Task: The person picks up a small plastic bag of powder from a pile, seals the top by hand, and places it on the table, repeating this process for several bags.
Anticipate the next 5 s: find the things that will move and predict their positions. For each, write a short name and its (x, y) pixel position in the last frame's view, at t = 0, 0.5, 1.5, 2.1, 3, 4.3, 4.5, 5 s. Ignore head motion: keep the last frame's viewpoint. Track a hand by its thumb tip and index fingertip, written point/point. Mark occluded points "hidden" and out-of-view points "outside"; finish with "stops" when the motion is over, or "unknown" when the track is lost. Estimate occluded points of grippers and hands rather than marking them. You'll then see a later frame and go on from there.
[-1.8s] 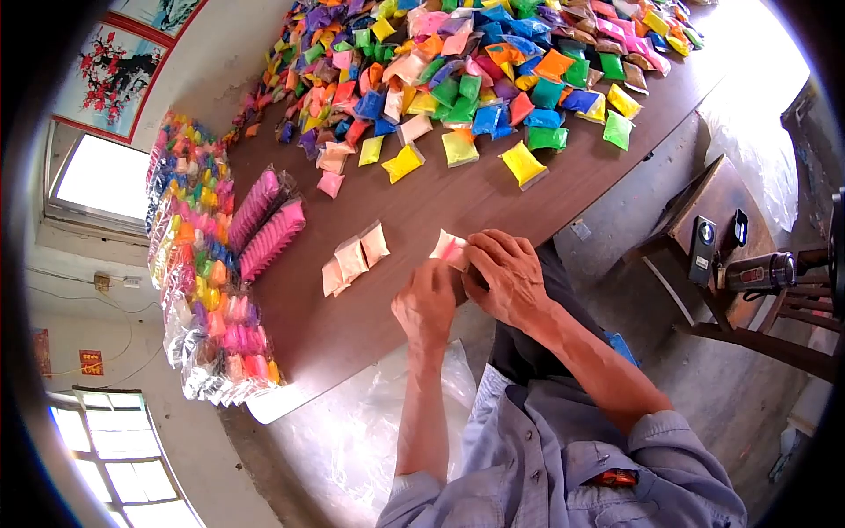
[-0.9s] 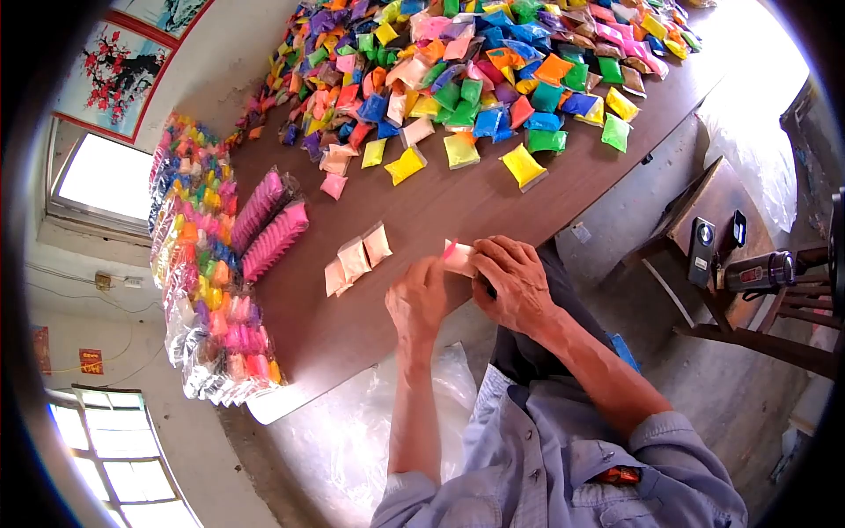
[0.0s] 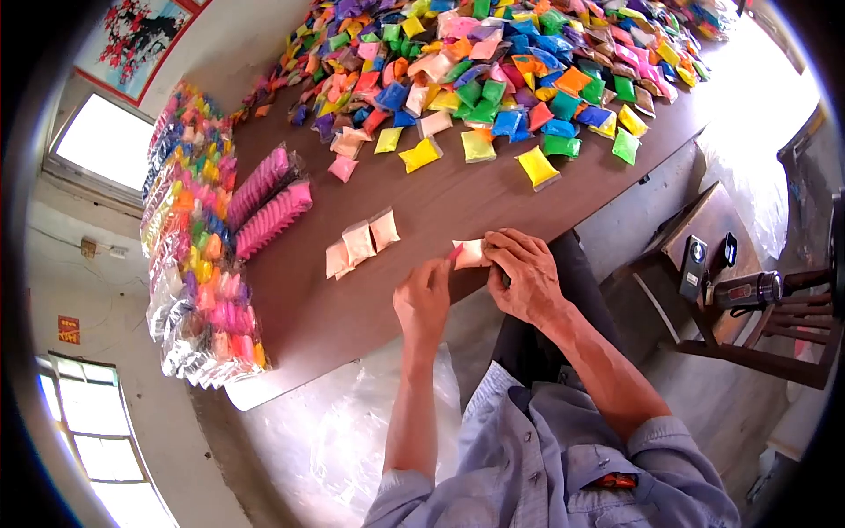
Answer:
small peach powder bag: (471, 253) (470, 255) (454, 257) (447, 259) (447, 258) (459, 249) stops
thin pink plastic tool: (452, 259) (446, 255) (309, 321) (306, 322) (304, 321) (311, 319) stops
left hand: (444, 264)/(440, 264) (439, 259)/(434, 260) (308, 326)/(308, 330) (306, 327)/(305, 330) (305, 327)/(303, 327) stops
right hand: (500, 271)/(490, 254) (498, 267)/(489, 254) (458, 292)/(450, 252) (455, 293)/(452, 243) (458, 294)/(449, 257) (471, 280)/(465, 244) (470, 281)/(468, 245) (463, 282)/(457, 243)

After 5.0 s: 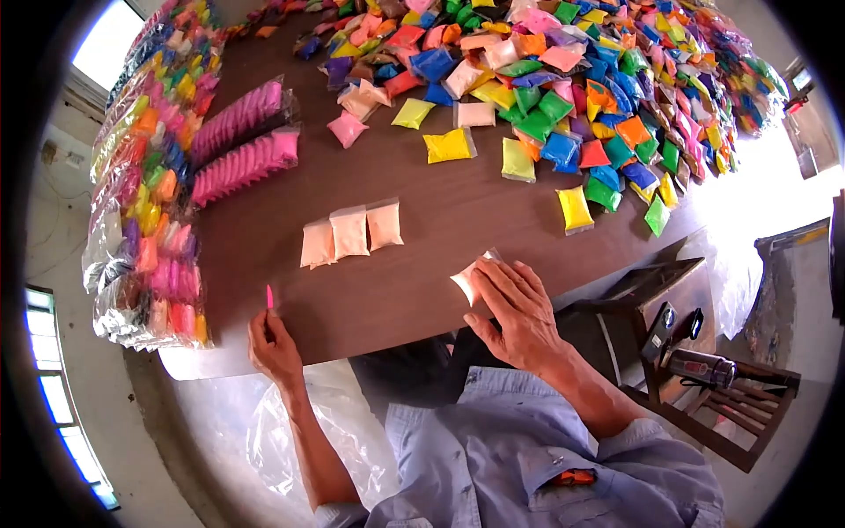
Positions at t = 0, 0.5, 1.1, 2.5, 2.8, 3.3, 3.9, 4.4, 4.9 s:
small peach powder bag: (477, 277) (477, 279) (482, 278) (483, 276) (481, 275) (442, 232) (384, 227) stops
right hand: (473, 319)/(479, 274) (474, 323)/(482, 277) (491, 318)/(495, 280) (477, 314)/(482, 274) (472, 309)/(482, 269) (450, 253)/(440, 232) (385, 248)/(375, 227) (387, 248)/(376, 229) (389, 253)/(387, 217)

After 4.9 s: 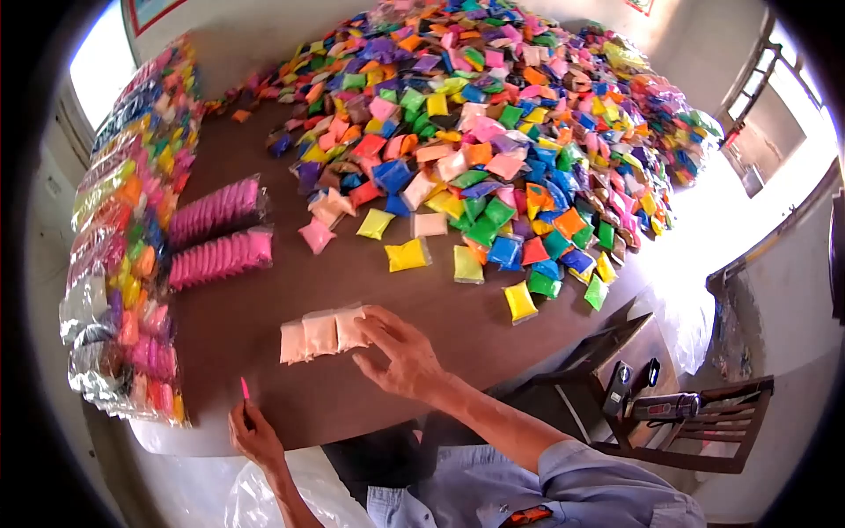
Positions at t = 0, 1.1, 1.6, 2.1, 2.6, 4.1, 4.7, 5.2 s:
small peach powder bag: hidden hidden hidden (520, 150) (533, 197) (422, 383) (428, 393) (422, 382)
left hand: (245, 404)/(245, 403) (246, 401)/(245, 401) (247, 402)/(246, 401) (252, 394)/(243, 381) (247, 402)/(246, 400) (418, 385)/(407, 383) (408, 377)/(404, 382) (411, 377)/(410, 380)
right hand: (363, 353)/(361, 322) (382, 335)/(383, 313) (499, 221)/(494, 203) (534, 156)/(527, 153) (553, 195)/(551, 194) (435, 379)/(433, 368) (431, 380)/(431, 371) (427, 374)/(427, 363)

